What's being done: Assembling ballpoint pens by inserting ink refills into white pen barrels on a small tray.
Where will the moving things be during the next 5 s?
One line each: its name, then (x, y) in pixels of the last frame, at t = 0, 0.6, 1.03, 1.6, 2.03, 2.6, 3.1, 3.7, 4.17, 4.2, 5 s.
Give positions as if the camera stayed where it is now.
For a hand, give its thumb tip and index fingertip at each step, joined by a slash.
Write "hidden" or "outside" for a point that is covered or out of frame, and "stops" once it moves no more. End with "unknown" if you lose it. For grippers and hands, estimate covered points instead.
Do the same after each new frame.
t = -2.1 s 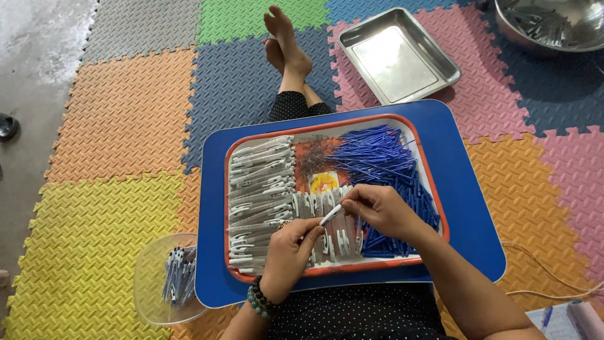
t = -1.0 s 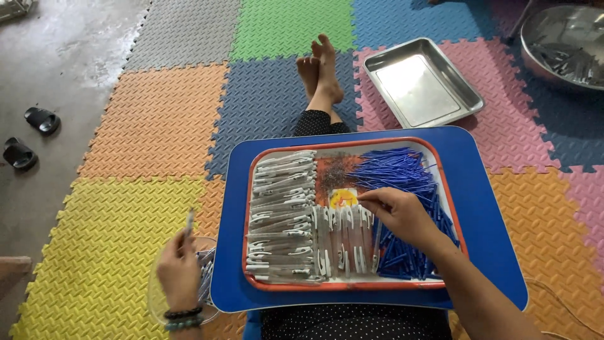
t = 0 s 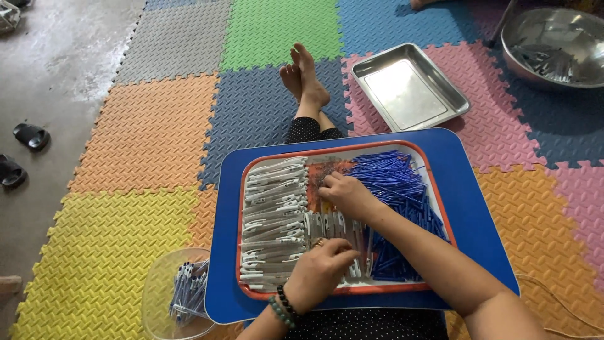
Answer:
white and clear pen barrel: (369, 251) (369, 251) (369, 251) (375, 236) (379, 234) (375, 234) (333, 227) (339, 237) (334, 241) stops
small metal spring: hidden hidden hidden (376, 185) (384, 190) (375, 205) (355, 228) (349, 214) (341, 225) (341, 225) hidden
left hand: (347, 259)/(356, 254) (347, 264)/(351, 259) (347, 258)/(349, 253) (377, 243)/(362, 239) (380, 253)/(364, 249) (375, 241)/(363, 245) (335, 229)/(325, 210) (354, 246)/(353, 228) (346, 249)/(346, 228) (344, 247)/(345, 226) (335, 250)/(329, 226)
right hand: (331, 197)/(326, 193) (330, 193)/(330, 189) (330, 192)/(332, 188) (381, 195)/(377, 187) (390, 201)/(387, 192) (383, 214)/(377, 206) (365, 238)/(356, 229) (357, 222)/(358, 213) (357, 229)/(349, 218) (361, 225)/(352, 213) (410, 199)/(409, 192)

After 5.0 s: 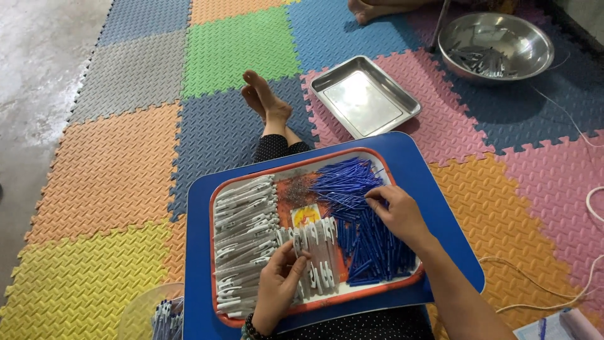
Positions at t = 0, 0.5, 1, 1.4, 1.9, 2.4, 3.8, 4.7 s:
white and clear pen barrel: (300, 255) (311, 265) (312, 275) (318, 278) (303, 265) (297, 254) (301, 248) (303, 252)
thin blue ink refill: (363, 197) (328, 234) (327, 241) (322, 251) hidden hidden hidden hidden
left hand: (304, 263)/(296, 240) (316, 275)/(310, 241) (318, 281)/(315, 247) (323, 288)/(321, 251) (309, 270)/(298, 235) (307, 263)/(290, 232) (311, 261)/(297, 232) (311, 260)/(304, 237)
right hand: (369, 203)/(368, 197) (347, 223)/(345, 215) (346, 220)/(343, 212) (321, 230)/(323, 213) (345, 229)/(345, 221) (353, 232)/(355, 215) (348, 230)/(349, 225) (344, 199)/(340, 191)

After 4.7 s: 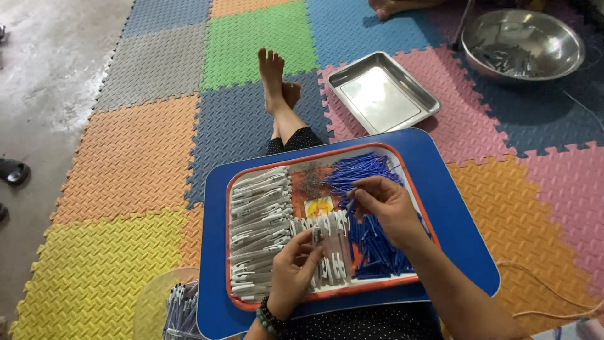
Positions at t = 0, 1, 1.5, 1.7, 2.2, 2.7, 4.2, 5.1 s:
white and clear pen barrel: (315, 246) (315, 242) (316, 235) (317, 230) (320, 232) hidden hidden hidden
blue pen plunger: (353, 194) (328, 212) (330, 211) (335, 204) (333, 209) hidden hidden hidden
left hand: (322, 253)/(317, 231) (320, 250)/(318, 235) (316, 248)/(316, 229) (313, 246)/(315, 233) (314, 250)/(319, 238) (294, 251)/(299, 238) (328, 251)/(320, 224) (310, 253)/(299, 223)
right hand: (358, 195)/(354, 186) (335, 211)/(326, 201) (336, 205)/(332, 203) (342, 196)/(337, 198) (339, 207)/(331, 205) (338, 202)/(328, 193) (324, 226)/(326, 218) (356, 204)/(356, 199)

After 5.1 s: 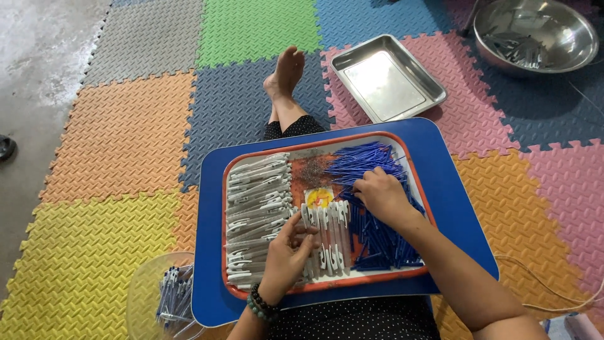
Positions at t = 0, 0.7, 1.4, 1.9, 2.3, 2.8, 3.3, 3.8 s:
white and clear pen barrel: (306, 225) (293, 227) (297, 229) (308, 235) (314, 239) (308, 235) stops
small metal spring: hidden hidden (306, 203) (316, 212) (321, 218) hidden hidden hidden
left hand: (311, 240)/(300, 211) (296, 239)/(291, 214) (301, 244)/(295, 219) (307, 252)/(308, 226) (313, 255)/(315, 228) (307, 250)/(306, 226) stops
right hand: (359, 193)/(359, 188) (326, 194)/(328, 192) (314, 210)/(310, 204) (323, 216)/(320, 213) (330, 223)/(321, 216) (388, 187)/(388, 179) (377, 187)/(377, 181) (370, 194)/(370, 187)

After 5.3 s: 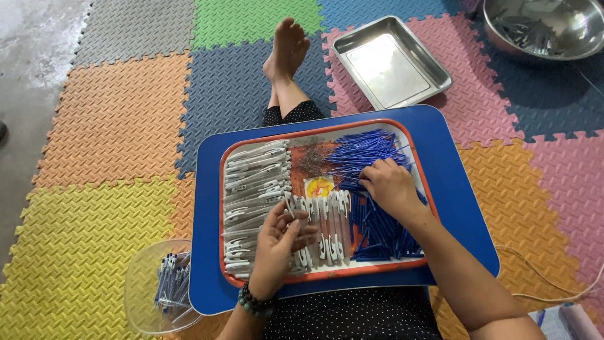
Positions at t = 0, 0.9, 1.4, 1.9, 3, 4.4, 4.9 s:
white and clear pen barrel: (292, 215) (313, 223) (319, 227) (309, 231) (319, 227) (321, 236) (320, 230)
thin blue ink refill: (359, 179) (346, 193) (327, 206) hidden hidden hidden hidden
blue pen plunger: hidden hidden hidden hidden (332, 188) (336, 201) (333, 206)
left hand: (296, 224)/(288, 197) (312, 236)/(313, 207) (316, 242)/(320, 213) (310, 238)/(298, 195) (319, 241)/(321, 215) (318, 245)/(324, 224) (317, 244)/(323, 229)
right hand: (364, 179)/(366, 175) (374, 187)/(371, 182) (342, 197)/(333, 187) (367, 180)/(366, 175) (334, 200)/(331, 175) (342, 197)/(340, 192) (336, 204)/(333, 200)

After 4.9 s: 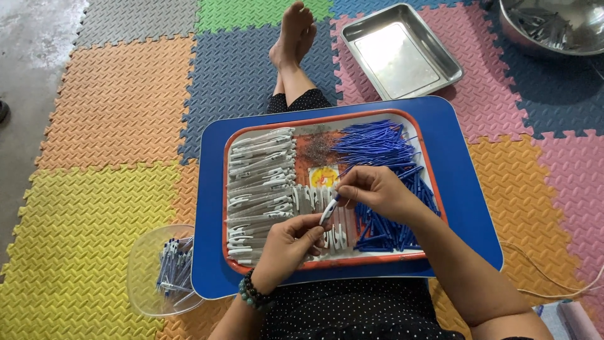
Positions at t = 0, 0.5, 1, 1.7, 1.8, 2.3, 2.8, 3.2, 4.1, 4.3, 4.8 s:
white and clear pen barrel: (324, 220) (322, 222) (320, 222) (176, 219) (150, 236) (174, 273) stops
white and clear pen barrel: hidden hidden hidden hidden hidden hidden hidden (339, 199) (309, 175) (310, 179) (326, 196)
small metal spring: hidden hidden hidden hidden hidden hidden (334, 160) (336, 161) (328, 169) (330, 160) (330, 172)
left hand: (321, 234)/(327, 219) (319, 236)/(327, 222) (319, 235)/(326, 223) (186, 231)/(180, 218) (159, 248)/(152, 243) (227, 220)/(224, 208) (345, 204)/(336, 190) (347, 206)/(343, 190) (316, 173)/(308, 165) (311, 179)/(312, 170) (328, 200)/(330, 186)
right hand: (341, 194)/(338, 190) (339, 201)/(335, 198) (337, 204)/(333, 198) (360, 167)/(356, 158) (359, 165)/(356, 158) (334, 166)/(336, 162) (339, 165)/(340, 159) (339, 165)/(340, 158) (333, 174)/(334, 165) (337, 167)/(333, 157) (335, 172)/(332, 163)

